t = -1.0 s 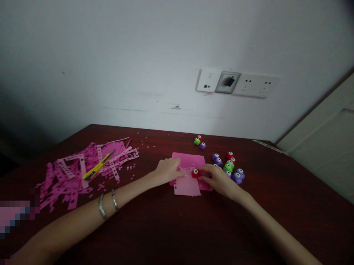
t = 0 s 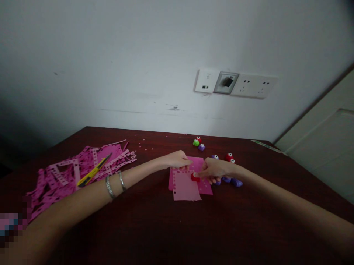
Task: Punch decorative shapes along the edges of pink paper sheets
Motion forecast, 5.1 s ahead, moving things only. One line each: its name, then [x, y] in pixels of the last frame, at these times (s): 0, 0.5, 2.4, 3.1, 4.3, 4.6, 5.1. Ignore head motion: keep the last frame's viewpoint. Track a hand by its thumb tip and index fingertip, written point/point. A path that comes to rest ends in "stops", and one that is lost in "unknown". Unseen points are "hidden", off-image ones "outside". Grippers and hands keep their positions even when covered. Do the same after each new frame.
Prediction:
red craft punch: [195, 177] [196, 178] [196, 177] [195, 176] [196, 175] [197, 175] [203, 174]
left hand: [193, 164]/[185, 170] [200, 172]/[190, 176] [200, 181]/[190, 181] [190, 187]/[184, 177] stops
right hand: [193, 176]/[209, 181] [194, 176]/[205, 180] [198, 176]/[204, 179] [200, 177]/[201, 173] [200, 180]/[196, 177] [200, 180]/[198, 178] [205, 178]/[204, 177]

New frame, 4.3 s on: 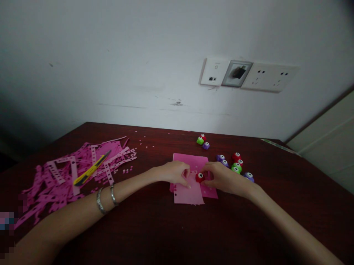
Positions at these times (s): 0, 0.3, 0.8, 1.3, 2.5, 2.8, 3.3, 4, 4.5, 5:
red craft punch: [200, 177] [200, 177] [207, 175] [216, 172] [220, 173] [220, 173] [220, 173] [220, 173] [220, 173] hidden
green craft punch: [200, 141] [200, 141] [200, 141] [200, 141] [200, 140] [201, 141] [197, 137] [199, 165] [204, 171] [208, 183]
left hand: [191, 190]/[187, 178] [191, 189]/[187, 178] [190, 189]/[186, 178] [189, 189]/[186, 178] [200, 145]/[200, 142] [201, 145]/[200, 142] [198, 141]/[194, 138] [200, 171]/[197, 163] [206, 180]/[200, 170] [187, 179]/[183, 169]
right hand: [204, 182]/[199, 178] [204, 182]/[201, 179] [209, 179]/[208, 179] [219, 176]/[217, 176] [218, 166]/[218, 169] [219, 166]/[219, 168] [220, 162]/[218, 163] [212, 172]/[205, 164] [208, 178]/[206, 176] [210, 188]/[209, 185]

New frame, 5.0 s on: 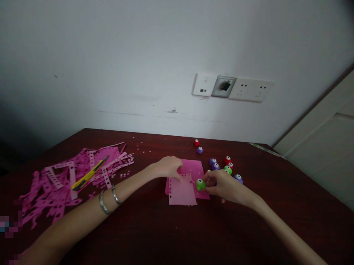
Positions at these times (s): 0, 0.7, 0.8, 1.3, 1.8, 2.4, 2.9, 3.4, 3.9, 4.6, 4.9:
left hand: [182, 181]/[178, 172] [181, 175]/[182, 175] [181, 173]/[183, 173] [183, 171]/[183, 172] [182, 171]/[183, 173] [186, 171]/[186, 173] [188, 176]/[187, 176] [188, 176]/[183, 177] [188, 176]/[182, 177] [189, 176]/[183, 176] [193, 170]/[184, 174]
right hand: [203, 189]/[202, 187] [203, 187]/[202, 183] [203, 186]/[202, 183] [202, 184]/[201, 181] [201, 184]/[199, 180] [200, 187]/[198, 183] [199, 188]/[199, 187] [199, 190]/[198, 188] [202, 189]/[198, 181] [199, 189]/[197, 185] [200, 181]/[205, 188]

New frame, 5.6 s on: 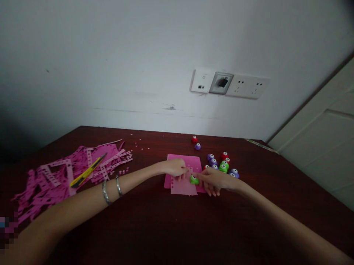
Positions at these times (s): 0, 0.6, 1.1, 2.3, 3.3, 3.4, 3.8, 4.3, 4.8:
green craft punch: [194, 180] [195, 180] [194, 181] [194, 180] [210, 181] stops
left hand: [188, 171]/[182, 180] [199, 177]/[188, 181] [199, 180]/[188, 181] [180, 186]/[179, 175] [181, 186]/[179, 175] [181, 182]/[178, 176] [190, 143]/[188, 144] [201, 153]/[196, 145] [198, 147]/[194, 148]
right hand: [192, 174]/[206, 192] [191, 174]/[205, 192] [191, 176]/[205, 190] [197, 186]/[193, 177] [215, 184]/[209, 176] [214, 182]/[207, 174] [210, 185]/[204, 187] stops

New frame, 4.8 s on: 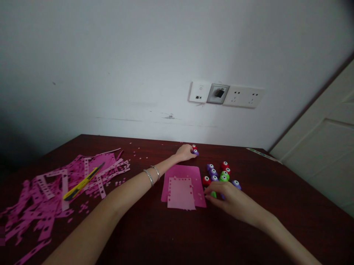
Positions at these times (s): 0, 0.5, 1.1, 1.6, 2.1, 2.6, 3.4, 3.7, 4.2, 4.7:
purple craft punch: [195, 153] [188, 161] [192, 195] [200, 202] [200, 198] [200, 197] [201, 191] stops
left hand: [197, 156]/[193, 157] [188, 165]/[188, 163] [192, 203]/[193, 197] [180, 182]/[177, 179] [177, 186]/[175, 181] [175, 184]/[175, 182] [178, 176]/[178, 175] stops
right hand: [208, 196]/[203, 199] [209, 190]/[203, 188] [197, 202]/[193, 193] [205, 208]/[202, 201] [203, 203]/[200, 198] [202, 202]/[199, 197] [204, 196]/[201, 190] stops

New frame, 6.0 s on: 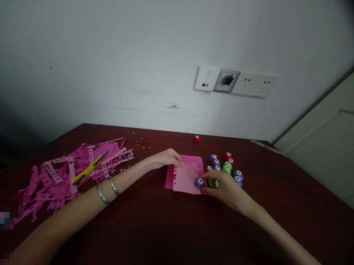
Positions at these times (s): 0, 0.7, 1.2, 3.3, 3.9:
purple craft punch: [200, 183] [197, 185] [196, 186] hidden [216, 196]
left hand: [182, 167]/[183, 167] [182, 170]/[179, 166] [190, 165]/[184, 169] [183, 186]/[181, 178] [182, 186]/[179, 179]
right hand: [203, 188]/[199, 181] [201, 189]/[196, 185] [201, 179]/[212, 195] unknown

